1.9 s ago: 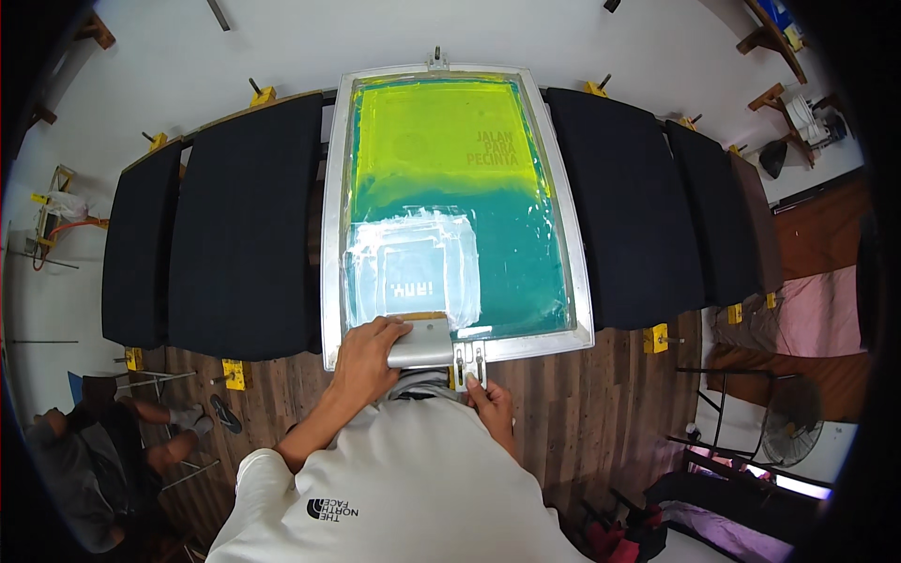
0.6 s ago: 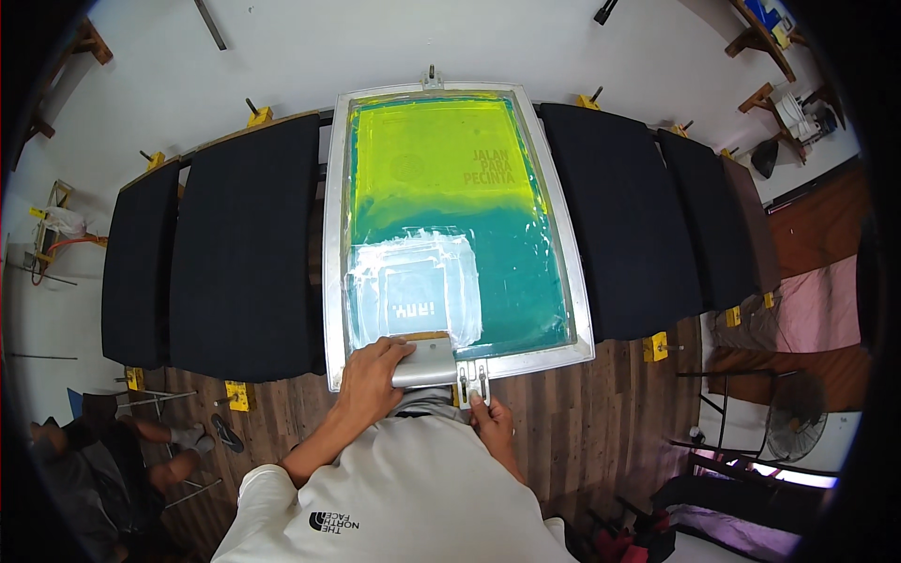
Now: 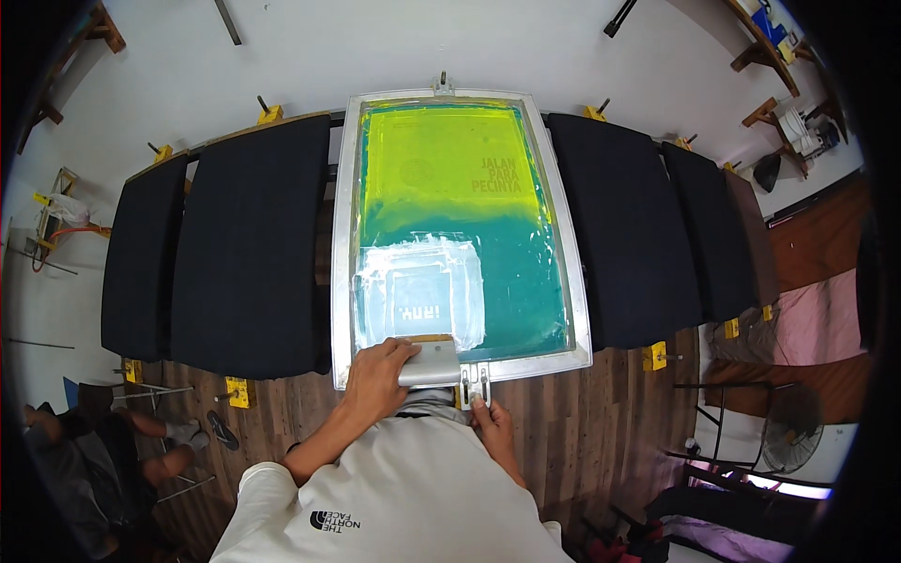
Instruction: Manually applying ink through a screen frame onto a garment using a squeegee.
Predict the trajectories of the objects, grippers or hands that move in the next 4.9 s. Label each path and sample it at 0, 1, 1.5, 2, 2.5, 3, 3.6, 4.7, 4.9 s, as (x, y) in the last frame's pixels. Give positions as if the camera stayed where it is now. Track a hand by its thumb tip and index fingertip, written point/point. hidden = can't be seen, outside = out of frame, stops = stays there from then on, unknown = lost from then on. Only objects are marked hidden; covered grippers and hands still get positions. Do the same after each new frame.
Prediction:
metal-handled squeegee: (428, 362) (419, 335) (420, 326) (405, 281) (407, 309) (419, 324) (432, 341) (422, 363) (412, 289)
left hand: (399, 379)/(414, 349) (402, 355)/(407, 340) (393, 337)/(412, 312) (385, 290)/(403, 271) (385, 317)/(400, 296) (407, 346)/(404, 329) (406, 339)/(430, 328) (397, 372)/(417, 347) (390, 296)/(406, 277)
right hand: (476, 398)/(468, 410) (444, 342)/(436, 330) (441, 332)/(429, 312) (429, 287)/(420, 272) (433, 305)/(417, 297) (441, 311)/(425, 313) (455, 355)/(446, 336) (451, 368)/(434, 348) (434, 291)/(426, 277)

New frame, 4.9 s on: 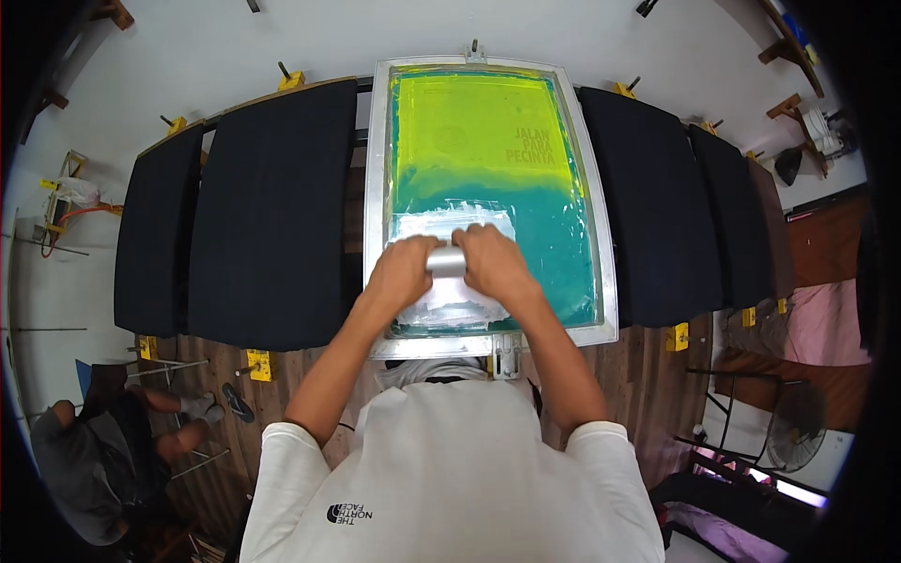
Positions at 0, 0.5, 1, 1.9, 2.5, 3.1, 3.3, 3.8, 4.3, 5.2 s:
metal-handled squeegee: (446, 259) (451, 312) (457, 335) (466, 332) (461, 229) (468, 298) (466, 316) (462, 257) (460, 284) (458, 305)
left hand: (424, 265)/(441, 246) (429, 325)/(448, 296) (430, 344)/(449, 313) (438, 336)/(456, 314) (436, 241)/(448, 232) (442, 306)/(456, 287) (438, 324)/(453, 306) (440, 266)/(457, 247) (437, 293)/(450, 278) (437, 310)/(452, 289)
right hand: (469, 261)/(460, 247) (473, 313)/(460, 298) (478, 340)/(466, 316) (488, 336)/(471, 312) (481, 238)/(469, 224) (484, 306)/(474, 287) (483, 322)/(473, 305) (480, 263)/(471, 247) (478, 289)/(470, 276) (481, 315)/(465, 288)

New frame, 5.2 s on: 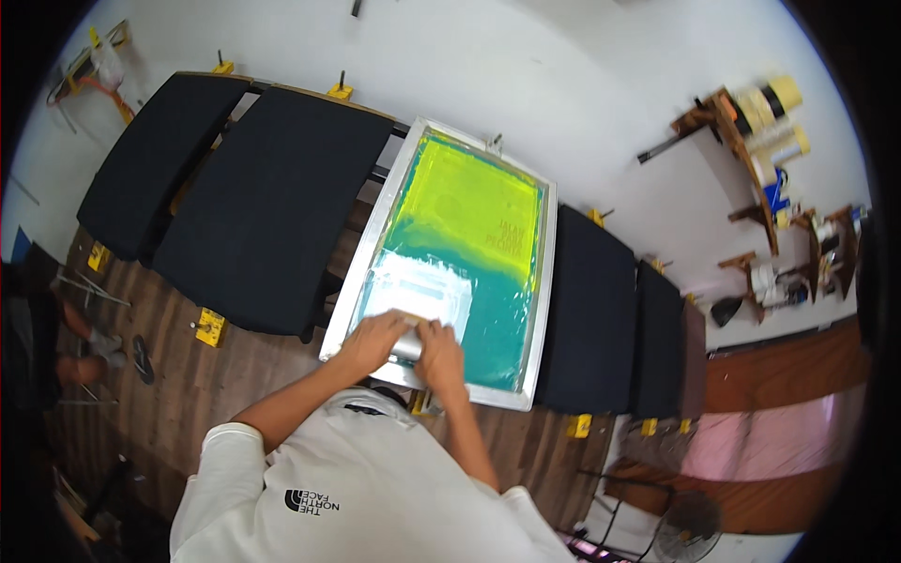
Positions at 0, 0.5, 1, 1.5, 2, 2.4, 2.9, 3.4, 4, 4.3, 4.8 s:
metal-handled squeegee: (408, 341) (430, 287) (424, 304) (421, 324) (407, 362) (420, 282) (424, 285) (418, 316) (409, 347) (410, 359) (398, 367)
left hand: (390, 338)/(410, 325) (405, 291)/(420, 283) (402, 306)/(416, 298) (395, 330)/(403, 324) (387, 358)/(403, 348) (402, 284)/(417, 278) (401, 289)/(417, 282) (393, 318)/(412, 310) (388, 347)/(406, 336) (388, 368)/(409, 346) (389, 374)/(378, 332)
right hand: (424, 356)/(418, 329) (442, 300)/(436, 283) (436, 316)/(432, 298) (436, 339)/(428, 321) (425, 369)/(420, 345) (435, 300)/(429, 285) (437, 304)/(433, 290) (435, 333)/(428, 314) (425, 361)/(420, 340) (424, 378)/(422, 350) (464, 403)/(479, 377)

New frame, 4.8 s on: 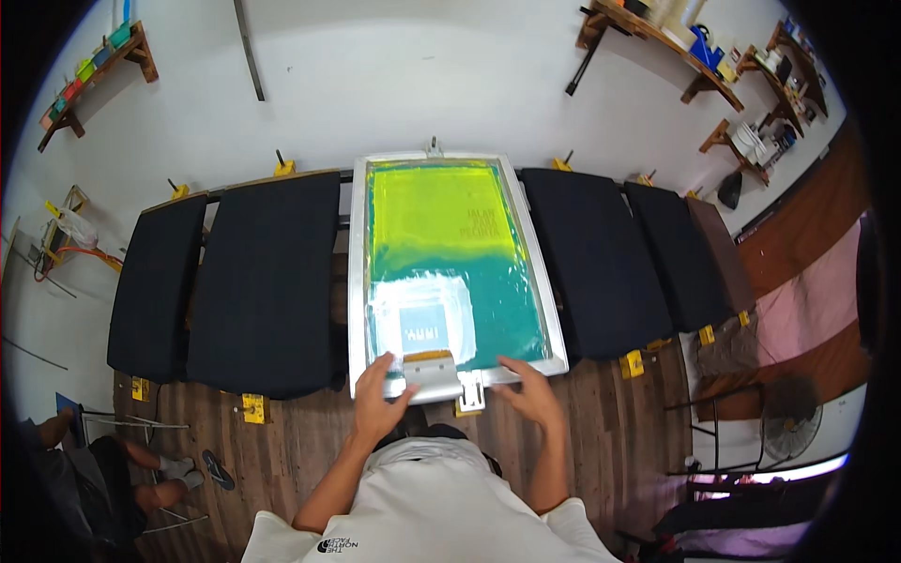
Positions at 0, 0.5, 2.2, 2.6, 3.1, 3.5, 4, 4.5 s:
left hand: (415, 388)/(391, 356) (345, 351)/(348, 358) (346, 343)/(353, 359) (322, 336)/(334, 351) (334, 347)/(339, 357) (342, 352)/(347, 362) stops
right hand: (497, 388)/(502, 358) (554, 329)/(558, 337) (568, 315)/(559, 336) (572, 327)/(560, 346) (564, 326)/(550, 341) (560, 313)/(548, 329) (556, 318)/(546, 333) (556, 319)/(544, 338)

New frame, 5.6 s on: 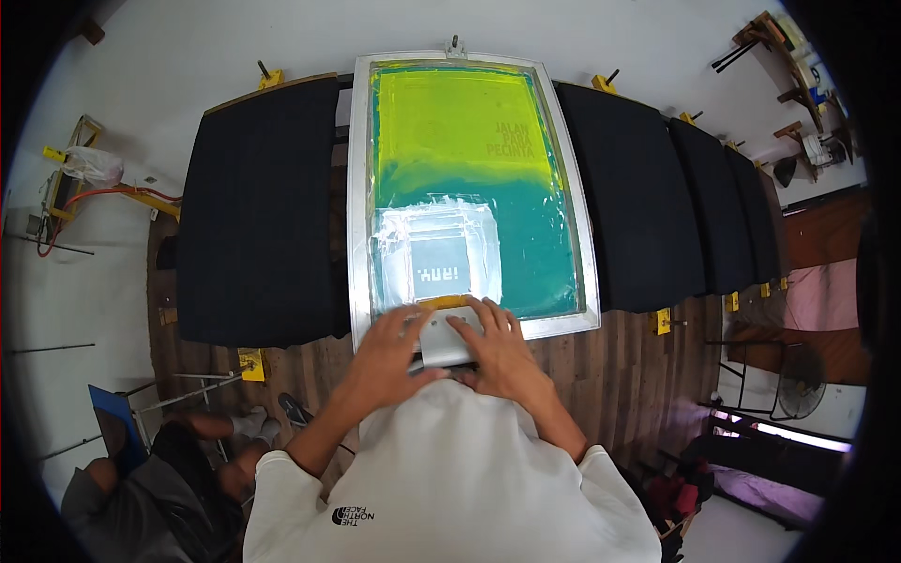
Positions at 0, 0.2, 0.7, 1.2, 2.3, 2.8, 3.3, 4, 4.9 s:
metal-handled squeegee: (446, 334) (449, 326) (438, 265) (422, 308) (447, 265) (448, 320) (439, 321) (442, 331) (431, 258)
left hand: (437, 367)/(431, 307) (435, 352)/(443, 310) (413, 276)/(421, 269) (400, 316)/(416, 293) (422, 280)/(435, 265) (423, 327)/(440, 310) (413, 333)/(434, 301) (414, 339)/(436, 306) (411, 262)/(429, 242)
right hand: (462, 365)/(461, 319) (467, 350)/(456, 312) (459, 277)/(452, 264) (446, 312)/(436, 295) (472, 273)/(460, 259) (472, 329)/(456, 303) (465, 335)/(451, 303) (464, 342)/(451, 310) (455, 262)/(445, 241)

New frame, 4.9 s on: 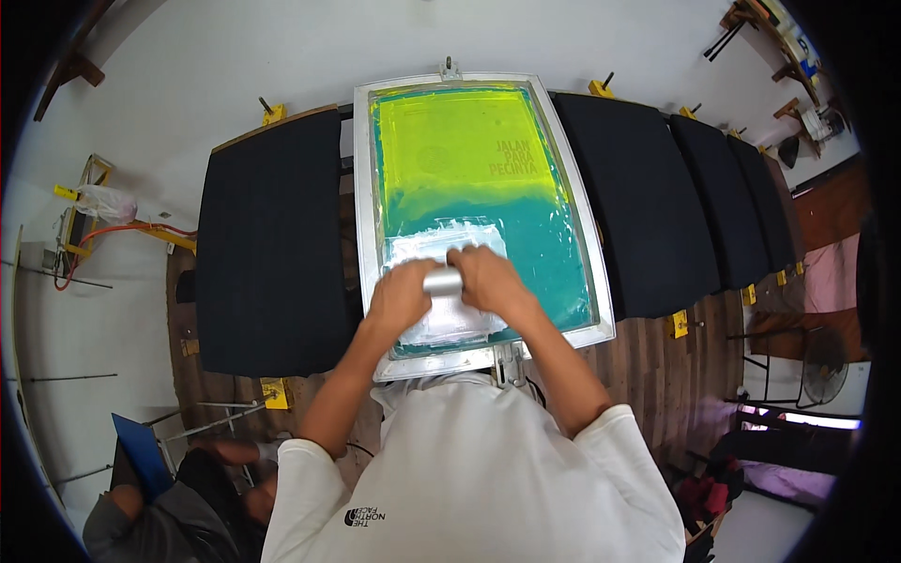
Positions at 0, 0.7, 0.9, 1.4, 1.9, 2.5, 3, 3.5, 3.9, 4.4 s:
metal-handled squeegee: (442, 281) (444, 272) (452, 312) (441, 272) (447, 296) (452, 323) (453, 345) (443, 279) (445, 323) (449, 349)
left hand: (422, 289)/(438, 268) (422, 287)/(439, 266) (426, 331)/(445, 300) (422, 281)/(437, 259) (425, 305)/(441, 283) (430, 336)/(445, 305) (428, 361)/(449, 327) (421, 285)/(438, 265) (430, 335)/(445, 316) (424, 363)/(447, 328)
right hand: (465, 285)/(454, 265) (470, 287)/(458, 267) (478, 325)/(464, 299) (464, 276)/(453, 256) (473, 303)/(455, 284) (480, 330)/(457, 307) (478, 351)/(464, 324) (465, 281)/(455, 264) (472, 329)/(462, 318) (472, 356)/(458, 336)

